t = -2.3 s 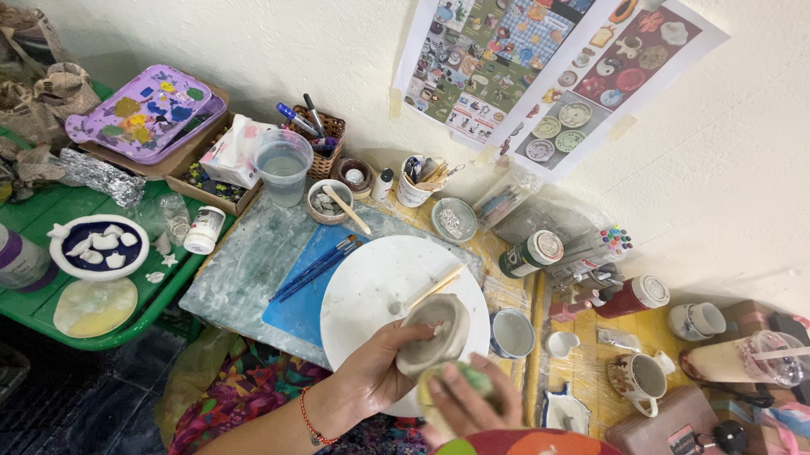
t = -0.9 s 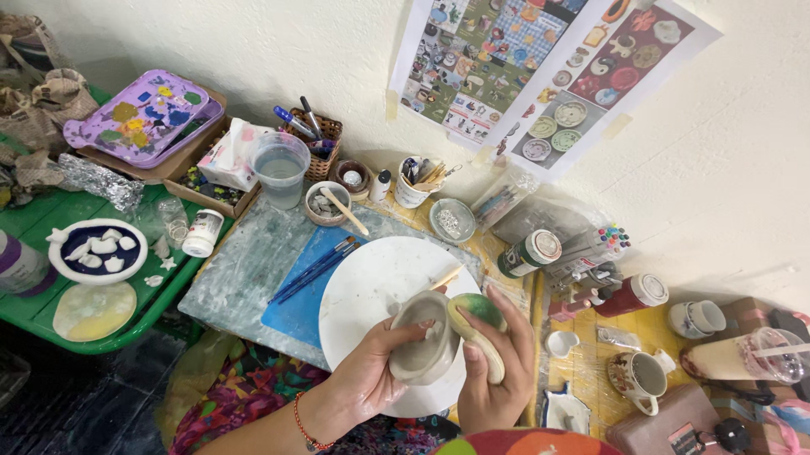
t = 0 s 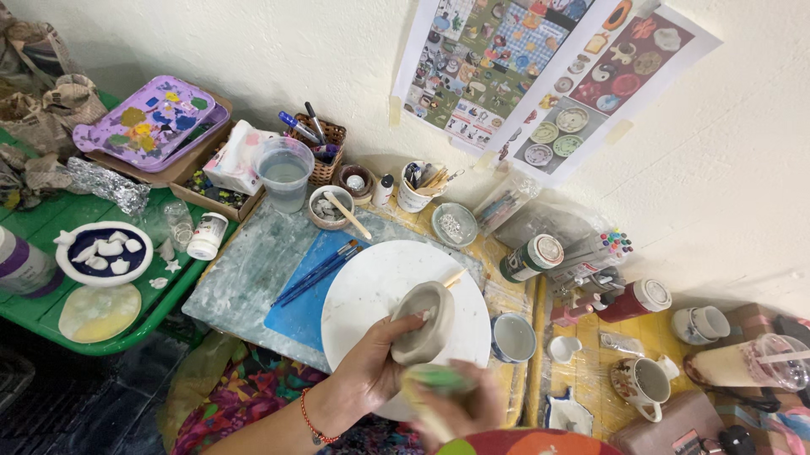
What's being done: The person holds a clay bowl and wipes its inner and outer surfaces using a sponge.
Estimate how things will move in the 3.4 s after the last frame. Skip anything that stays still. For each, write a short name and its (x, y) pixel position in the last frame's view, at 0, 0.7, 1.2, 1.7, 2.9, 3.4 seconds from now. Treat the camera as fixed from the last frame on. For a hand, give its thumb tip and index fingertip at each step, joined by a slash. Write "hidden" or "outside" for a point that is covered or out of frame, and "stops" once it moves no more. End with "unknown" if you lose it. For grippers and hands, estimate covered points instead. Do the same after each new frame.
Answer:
gray clay bowl: (423, 324) (426, 333) (428, 331) (421, 319) (425, 338) (421, 346)
round yellow-green sponge: (434, 392) (475, 334) (460, 371) (416, 386) (470, 385) (479, 348)
right hand: (423, 401)/(437, 373) (476, 340)/(465, 317) (447, 380)/(448, 352) (406, 400)/(408, 380) (478, 402)/(467, 382) (461, 342)/(470, 315)

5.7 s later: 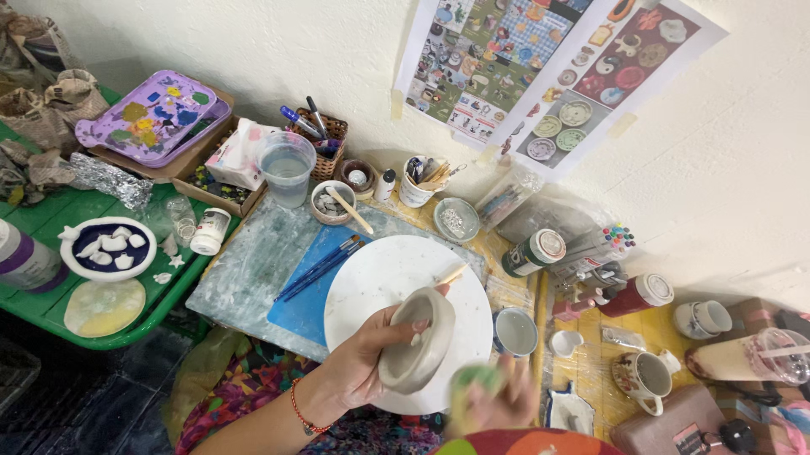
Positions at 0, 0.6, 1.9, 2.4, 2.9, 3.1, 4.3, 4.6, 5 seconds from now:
gray clay bowl: (416, 340) (414, 345) (423, 340) (424, 336) (419, 324) (427, 327) (458, 335) stops
round yellow-green sponge: (473, 392) (446, 383) (483, 360) (461, 390) (481, 392) (497, 362) (533, 332) stops
left hand: (416, 324)/(444, 296) (417, 327)/(440, 293) (413, 319)/(424, 283) (414, 315)/(421, 282) (388, 296)/(421, 271) (379, 301)/(423, 271) (439, 348)/(445, 288) stops
right hand: (489, 377)/(481, 345) (438, 378)/(435, 368) (470, 371)/(480, 344) (447, 386)/(454, 381) (489, 379)/(519, 362) (479, 376)/(507, 334) (503, 341)/(529, 299) stops

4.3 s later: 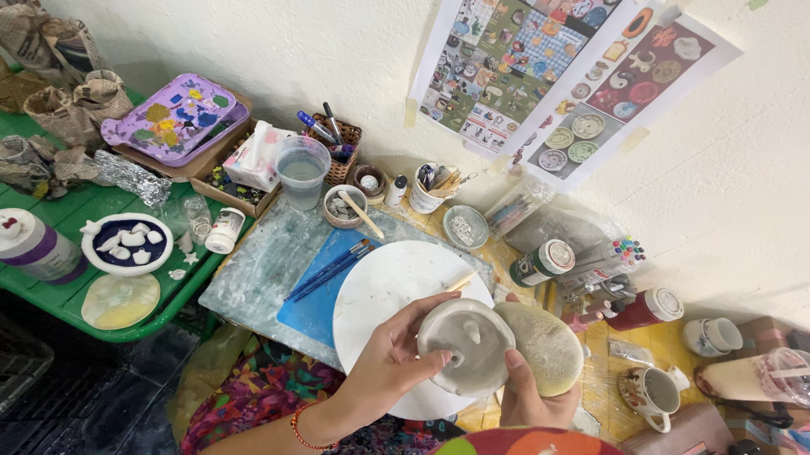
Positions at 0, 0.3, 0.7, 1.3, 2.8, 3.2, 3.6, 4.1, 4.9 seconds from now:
gray clay bowl: (466, 348) (466, 348) (470, 347) (457, 369) (445, 364) (438, 360) (443, 355) (450, 363) (437, 338)
round yellow-green sponge: (542, 348) (541, 348) (544, 352) (502, 402) (513, 361) (479, 376) (466, 396) (470, 408) (510, 401)
left hand: (448, 360)/(455, 300) (447, 359)/(456, 300) (444, 360)/(459, 298) (419, 351)/(459, 344) (456, 322)/(476, 326) (447, 316)/(465, 320) (444, 318)/(464, 316) (455, 329)/(471, 328) (423, 302)/(439, 305)
right hand: (511, 356)/(538, 314) (510, 356)/(539, 314) (510, 355)/(539, 319) (511, 402)/(511, 370) (515, 373)/(512, 342) (462, 382)/(459, 365) (439, 408)/(442, 393) (455, 432)/(452, 415) (563, 415)/(535, 360)

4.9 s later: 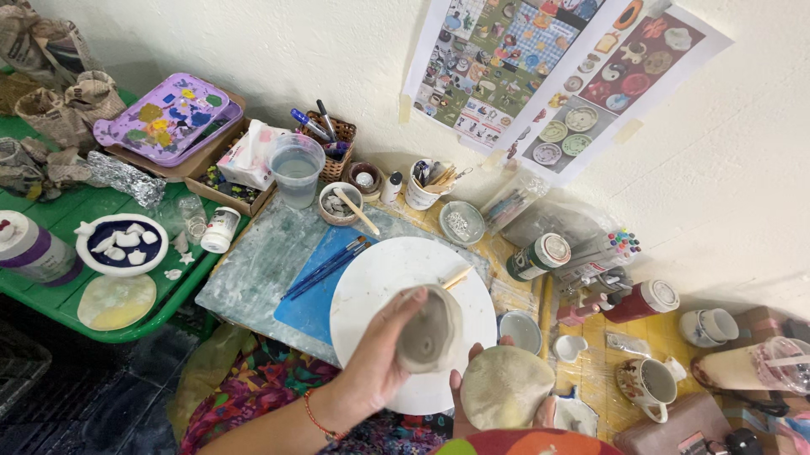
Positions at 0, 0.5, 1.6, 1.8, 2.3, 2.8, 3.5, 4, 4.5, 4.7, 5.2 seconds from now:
gray clay bowl: (430, 329) (417, 330) (423, 332) (425, 337) (421, 331) (419, 333) (412, 322) (410, 329) (416, 321) (412, 314) (416, 322)
round yellow-green sponge: (505, 389) (508, 394) (465, 364) (461, 375) (485, 379) (465, 366) (480, 381) (450, 355) (429, 377) (405, 380) (467, 340)
left hand: (415, 293)/(432, 296) (395, 284)/(439, 292) (406, 298)/(430, 285) (410, 302)/(432, 290) (402, 292)/(425, 280) (402, 293)/(425, 288) (390, 283)/(414, 273) (394, 292)/(416, 277) (400, 293)/(421, 279) (396, 286)/(416, 272) (401, 287)/(422, 274)
right hand: (558, 401)/(530, 348) (557, 405)/(528, 346) (458, 360)/(462, 350) (454, 373)/(456, 365) (472, 375)/(480, 359) (457, 355)/(456, 337) (474, 364)/(483, 353) (437, 340)/(440, 328) (420, 365)/(425, 362) (404, 373)/(401, 367) (456, 329)/(455, 314)

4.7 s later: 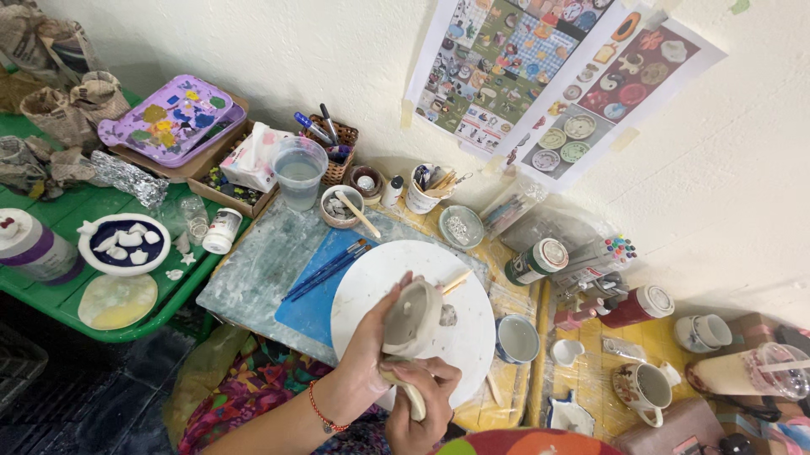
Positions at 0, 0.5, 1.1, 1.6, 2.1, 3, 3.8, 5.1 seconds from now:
gray clay bowl: (413, 320) (417, 328) (415, 320) (415, 342) (408, 325) (404, 335) (415, 330) (421, 342)
round yellow-green sponge: (405, 385) (467, 346) (411, 392) (449, 374) (401, 393) (423, 371) (416, 408) (435, 397)
left hand: (398, 292)/(417, 278) (403, 293)/(424, 281) (397, 287)/(417, 275) (398, 301)/(423, 289) (395, 295)/(415, 282) (398, 303)/(419, 289) (404, 291)/(425, 277) (409, 303)/(431, 289)
right hand: (404, 378)/(401, 372) (456, 335)/(456, 320) (404, 380)/(404, 371) (439, 366)/(445, 359) (386, 382)/(395, 382) (413, 366)/(415, 358) (407, 390)/(407, 382) (425, 389)/(433, 388)

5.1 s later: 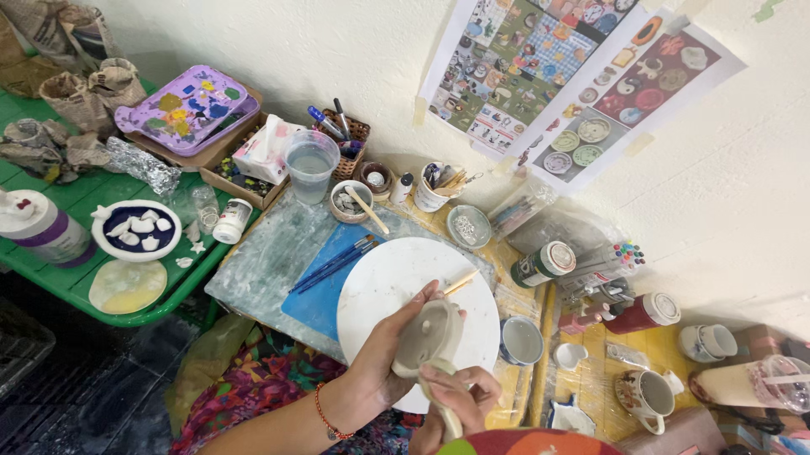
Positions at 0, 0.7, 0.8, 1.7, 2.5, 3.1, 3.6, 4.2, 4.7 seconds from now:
gray clay bowl: (428, 339) (483, 227) (484, 230) (483, 198) (489, 190) (505, 208) (485, 190) (485, 191) (502, 216)
round yellow-green sponge: (440, 394) (562, 275) (556, 262) (535, 253) (526, 228) (562, 225) (484, 252) (494, 247) (558, 236)
left hand: (417, 299)/(439, 286) (464, 188)/(495, 174) (470, 187)/(498, 175) (473, 155)/(494, 151) (479, 156)/(503, 155) (507, 157)/(534, 174) (479, 152)/(500, 150) (481, 151)/(503, 150) (513, 165)/(534, 178)
right hand: (431, 386)/(439, 384) (574, 274)/(581, 257) (577, 258)/(578, 242) (580, 226)/(556, 222) (510, 226)/(521, 212) (561, 220)/(563, 211) (479, 257)/(481, 239) (478, 254)/(485, 235) (552, 233)/(560, 221)

